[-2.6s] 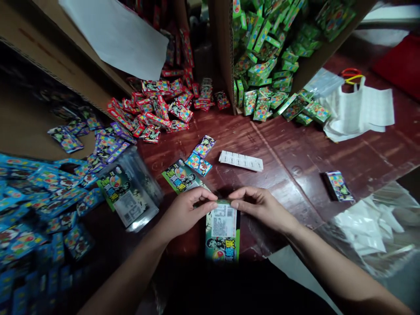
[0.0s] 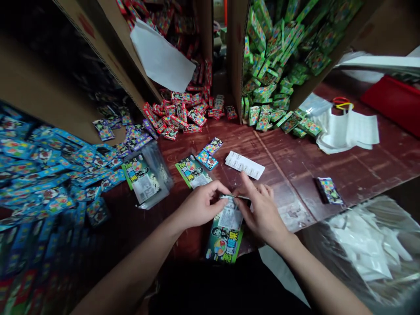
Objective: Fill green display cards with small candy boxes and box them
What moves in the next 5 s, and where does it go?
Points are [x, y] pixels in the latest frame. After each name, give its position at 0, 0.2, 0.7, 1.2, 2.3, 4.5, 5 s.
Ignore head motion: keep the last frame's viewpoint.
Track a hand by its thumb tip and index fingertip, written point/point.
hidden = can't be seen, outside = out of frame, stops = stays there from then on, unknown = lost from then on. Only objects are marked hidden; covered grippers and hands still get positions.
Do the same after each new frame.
green display card: [226, 230] [217, 220] [241, 232] [241, 248] [251, 253] [92, 305] [140, 270]
thick stack of filled display cards: [36, 262] [36, 262] [36, 262] [36, 262] [36, 262] [144, 298] [160, 298]
left hand: [230, 202]/[230, 196] [209, 190]/[201, 184] [220, 220]/[214, 209] [230, 217]/[231, 207] [247, 218]/[245, 214] outside outside/[141, 300]
right hand: [238, 199]/[242, 171] [245, 198]/[258, 168] [246, 201]/[264, 173] [254, 216]/[273, 188] [270, 212]/[274, 181] [117, 259]/[119, 234] [143, 266]/[136, 264]

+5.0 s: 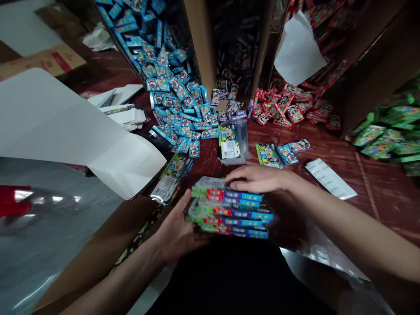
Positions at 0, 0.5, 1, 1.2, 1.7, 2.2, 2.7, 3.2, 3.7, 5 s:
thick stack of filled display cards: [230, 217] [232, 206] [229, 200] [229, 200] [227, 201] [224, 202] [217, 198] [227, 199] [226, 201] [113, 169]
left hand: [193, 193]/[217, 210] [203, 237]/[182, 193] [213, 222]/[199, 173] [214, 224]/[200, 174] [214, 224]/[202, 175] [214, 225]/[201, 176] [211, 226]/[202, 184] [212, 222]/[211, 201] [213, 222]/[211, 201] [122, 200]/[107, 185]
right hand: [234, 190]/[224, 187] [250, 191]/[241, 171] [276, 206]/[266, 180] [241, 237]/[241, 191] [238, 230]/[232, 213] [234, 233]/[229, 199] [222, 226]/[212, 186] [221, 203]/[213, 181] [223, 224]/[212, 188] [122, 175]/[75, 159]

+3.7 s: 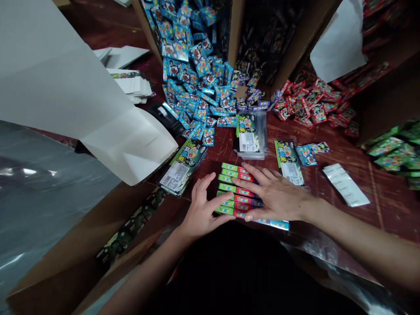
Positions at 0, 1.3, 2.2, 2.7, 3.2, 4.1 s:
thick stack of filled display cards: [251, 197] [122, 147] [124, 148] [128, 138] stops
thin stack of filled display cards: [183, 166] [183, 166] [183, 166] [180, 167] [171, 175] [131, 153]
left hand: [232, 217]/[232, 195] [121, 184]/[103, 164] [122, 185]/[106, 165] [170, 197]/[165, 178] [159, 199]/[164, 181] [107, 153]/[117, 148]
right hand: [248, 221]/[234, 181] [128, 154]/[65, 125] [136, 159]/[108, 135] [156, 141]/[142, 119] [191, 179]/[171, 162] [155, 148]/[143, 144]

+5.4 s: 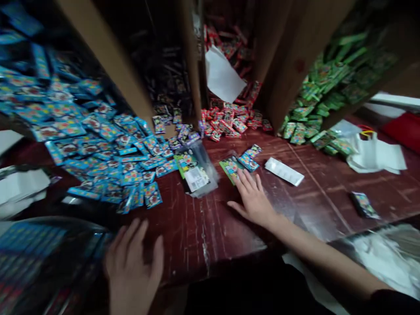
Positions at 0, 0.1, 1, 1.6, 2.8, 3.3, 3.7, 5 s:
green display card: [234, 173] [241, 172] [252, 226] [241, 224] [235, 212] [243, 196] stops
small blue candy box: [248, 163] [248, 163] [248, 163] [248, 163] [248, 163] [248, 163] [252, 171] [280, 194]
small purple candy box: [253, 151] [253, 151] [253, 151] [253, 151] [253, 151] [253, 151] [253, 151] [295, 197]
small blue candy box: hidden hidden hidden hidden hidden hidden [225, 169] [223, 151]
left hand: [162, 239]/[150, 218] [201, 215]/[196, 200] [253, 212]/[250, 216] [249, 214]/[248, 214] [227, 211]/[220, 201] [169, 168]/[173, 152] [230, 169]/[225, 157] [283, 208]/[284, 181]
right hand: [226, 202]/[225, 179] [236, 207]/[238, 184] [251, 201]/[243, 190] [263, 209]/[269, 210] [245, 201]/[243, 202] [228, 134]/[233, 125] [256, 177]/[248, 168] [299, 210]/[305, 177]

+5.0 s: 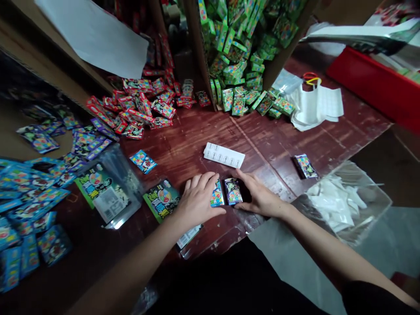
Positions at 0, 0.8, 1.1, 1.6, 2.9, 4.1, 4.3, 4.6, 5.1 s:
green display card: [171, 212] [171, 212] [171, 212] [171, 212] [171, 212] [178, 230] [178, 236] [176, 238] [181, 234]
small blue candy box: [217, 193] [215, 193] [215, 193] [215, 193] [215, 193] [215, 193] [216, 194] [213, 192] [215, 223]
small purple candy box: [233, 191] [231, 194] [231, 194] [231, 194] [231, 194] [231, 194] [231, 194] [229, 197] [225, 202]
small red candy box: hidden hidden [163, 102] [190, 119] [235, 187] [240, 188] stops
small green candy box: hidden hidden [239, 97] [285, 164] hidden [267, 196] [255, 198] stops
left hand: [222, 208]/[219, 177] [196, 155]/[198, 141] [168, 111]/[178, 115] [199, 134]/[208, 130] [251, 193]/[256, 173] [178, 244]/[200, 219] [195, 251]/[191, 216] [194, 246]/[182, 216] [196, 247]/[188, 211]
right hand: [237, 206]/[236, 169] [249, 152]/[243, 131] [242, 110]/[232, 110] [281, 181]/[283, 159] [298, 126]/[308, 114] [259, 209]/[250, 172] [233, 220]/[217, 190] [217, 208]/[208, 192] [220, 239]/[202, 213]

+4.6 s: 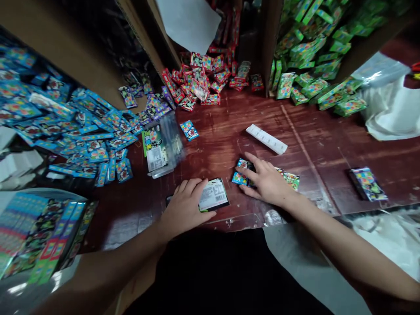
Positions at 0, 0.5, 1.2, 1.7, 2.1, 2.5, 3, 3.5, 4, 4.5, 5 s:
green display card: [200, 197] [204, 195] [211, 190] [216, 190] [224, 190] [223, 189] [224, 184] [229, 185] [226, 179] stops
small blue candy box: [241, 172] [236, 199] hidden hidden hidden hidden hidden hidden hidden hidden hidden
small purple candy box: [256, 182] [251, 185] [244, 190] [244, 191] hidden hidden hidden hidden hidden hidden hidden
small red candy box: [268, 181] [268, 181] [257, 197] [259, 191] [255, 196] [252, 191] hidden hidden hidden hidden hidden
small green candy box: [291, 181] [291, 181] [286, 186] [283, 189] [273, 196] [268, 189] [254, 180] hidden hidden hidden hidden
left hand: [212, 210]/[209, 182] [214, 211]/[215, 180] [222, 207]/[221, 176] [225, 207]/[227, 176] [233, 207]/[236, 176] [232, 207]/[236, 177] [233, 200]/[233, 169] [228, 171]/[225, 157] [223, 168]/[225, 161] [221, 157]/[223, 158] [225, 159]/[226, 161]
right hand: [242, 186]/[237, 169] [238, 213]/[228, 184] [249, 204]/[242, 180] [272, 216]/[263, 172] [258, 211]/[250, 183] [266, 209]/[263, 174] [254, 206]/[249, 171] [245, 169]/[242, 160] [241, 168]/[243, 155] [241, 168]/[242, 159] [239, 159]/[239, 164]

